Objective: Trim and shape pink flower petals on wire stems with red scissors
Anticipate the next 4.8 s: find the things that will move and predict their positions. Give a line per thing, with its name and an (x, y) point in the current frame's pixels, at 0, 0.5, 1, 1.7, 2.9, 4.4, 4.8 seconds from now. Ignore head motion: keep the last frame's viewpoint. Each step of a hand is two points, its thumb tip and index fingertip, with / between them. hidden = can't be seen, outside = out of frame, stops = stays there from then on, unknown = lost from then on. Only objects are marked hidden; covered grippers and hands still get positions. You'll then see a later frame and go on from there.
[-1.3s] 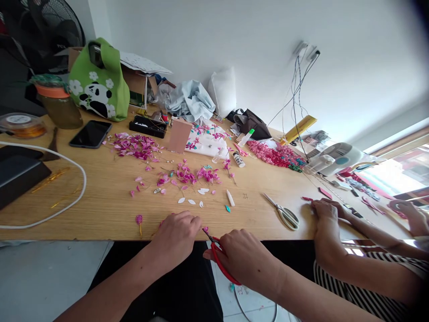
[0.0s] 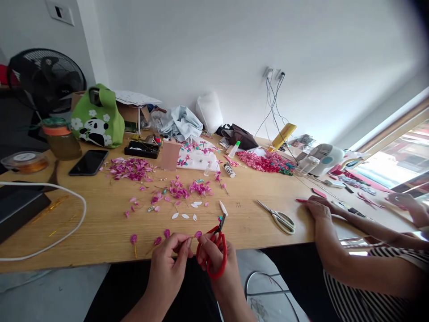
red-handled scissors: (217, 244) (221, 252) (219, 259) (211, 276) (212, 282) (217, 287) (221, 287)
pink petal on gold wire stem: (196, 236) (202, 250) (204, 260) (201, 250) (206, 254) (207, 259) (208, 262)
left hand: (192, 240)/(194, 246) (201, 249)/(203, 245) (209, 254)/(209, 261) (203, 244)/(203, 246) (206, 248)/(203, 243) (209, 254)/(205, 249) (210, 254)/(204, 249)
right hand: (200, 233)/(202, 258) (204, 248)/(208, 264) (203, 258)/(208, 271) (204, 268)/(193, 287) (212, 264)/(190, 290) (211, 277)/(200, 302) (218, 280)/(207, 300)

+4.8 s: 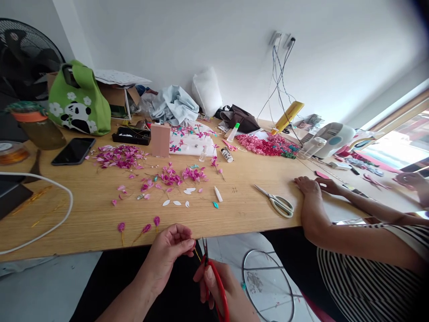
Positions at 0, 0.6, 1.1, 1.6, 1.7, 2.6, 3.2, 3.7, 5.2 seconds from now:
left hand: (198, 241)/(192, 236) (203, 248)/(198, 244) (202, 248)/(197, 242) (201, 247)/(197, 241) (201, 247)/(197, 241) (202, 251)/(198, 241) (201, 251)/(199, 238) (203, 249)/(199, 238) (200, 246)/(197, 240)
right hand: (205, 266)/(196, 283) (202, 272)/(196, 289) (200, 270)/(197, 293) (198, 269)/(198, 294) (198, 269)/(198, 294) (199, 269)/(202, 297) (198, 268)/(205, 299) (201, 267)/(204, 296) (192, 277)/(195, 288)

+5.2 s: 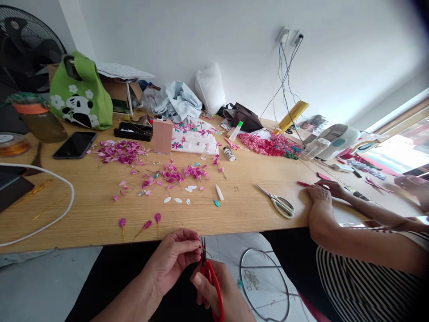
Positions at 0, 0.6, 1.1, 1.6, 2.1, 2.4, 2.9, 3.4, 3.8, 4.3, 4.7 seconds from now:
red-handled scissors: (208, 271) (208, 270) (210, 271) (211, 271) (212, 271) (212, 271) (216, 272) (227, 263) (226, 259) (226, 256) (219, 258)
left hand: (202, 244)/(198, 238) (203, 246)/(199, 239) (203, 244)/(198, 239) (204, 244)/(199, 239) (205, 243)/(199, 239) (205, 243)/(199, 239) (207, 245)/(201, 242) (205, 242)/(199, 240) (204, 244)/(198, 241) (198, 235)/(201, 238) (202, 234)/(202, 249)
right hand: (193, 275)/(195, 285) (197, 270)/(197, 290) (196, 271)/(201, 292) (199, 272)/(203, 294) (199, 265)/(204, 291) (198, 265)/(207, 291) (200, 264)/(212, 287) (209, 256)/(213, 271) (207, 253)/(209, 265) (206, 252)/(212, 268) (201, 249)/(201, 266)

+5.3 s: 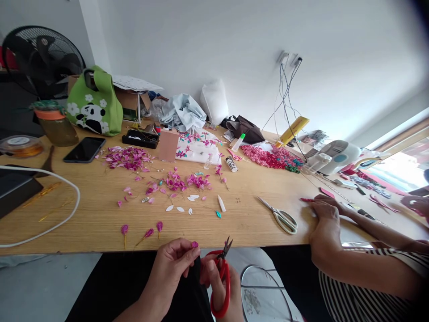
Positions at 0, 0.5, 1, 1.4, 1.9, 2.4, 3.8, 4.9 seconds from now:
red-handled scissors: (220, 273) (246, 230) (243, 222) stops
pink petal on gold wire stem: (194, 245) (193, 243) (193, 237) (196, 248) (194, 260) (194, 268) (195, 274) (196, 272)
left hand: (202, 247)/(198, 259) (190, 243)/(194, 251) (185, 239)/(199, 238) (193, 247)/(196, 257) (194, 261)/(195, 268) (195, 266)/(194, 279) (191, 273)/(196, 277) (187, 269)/(193, 264)
right hand: (209, 258)/(203, 273) (242, 229)/(249, 240) (241, 220)/(241, 222) (195, 249)/(193, 251) (195, 255)/(200, 266) (195, 263)/(199, 276) (203, 277)/(195, 283) (205, 275)/(200, 285)

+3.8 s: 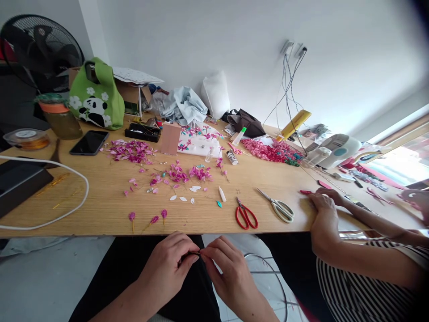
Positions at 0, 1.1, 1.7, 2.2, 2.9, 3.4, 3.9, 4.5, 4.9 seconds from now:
pink petal on gold wire stem: (198, 253) (199, 252) (201, 256) (204, 266) (206, 274) (208, 278) (210, 277) (213, 275) (213, 274)
left hand: (194, 253)/(199, 256) (191, 249)/(197, 245) (194, 253)/(202, 260) (193, 265)/(208, 264) (194, 270)/(206, 272) (199, 276)/(208, 279) (200, 273)/(208, 279) (205, 273)/(212, 280) (202, 273)/(212, 280)
right hand: (206, 256)/(198, 260) (207, 255)/(203, 263) (209, 260)/(201, 265) (212, 275)/(204, 271) (214, 279)/(206, 281) (214, 281)/(207, 288) (219, 285)/(211, 290) (217, 280)/(215, 291) (218, 275)/(214, 284)

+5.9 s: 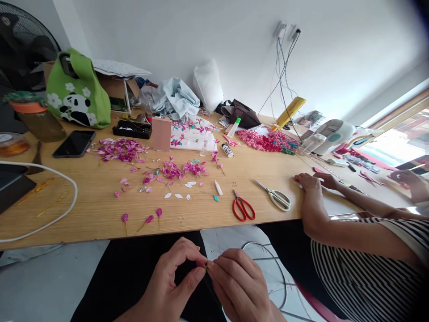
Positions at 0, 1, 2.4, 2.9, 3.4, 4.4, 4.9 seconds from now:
pink petal on gold wire stem: (206, 265) (201, 256) hidden hidden (173, 261) (177, 249) (177, 258)
left hand: (202, 268)/(207, 269) (192, 262)/(205, 255) (118, 216)/(103, 188) (123, 218)/(113, 190) (118, 221)/(120, 199) (166, 254)/(181, 248) (168, 265)/(178, 277)
right hand: (213, 274)/(208, 273) (210, 260)/(201, 261) unknown

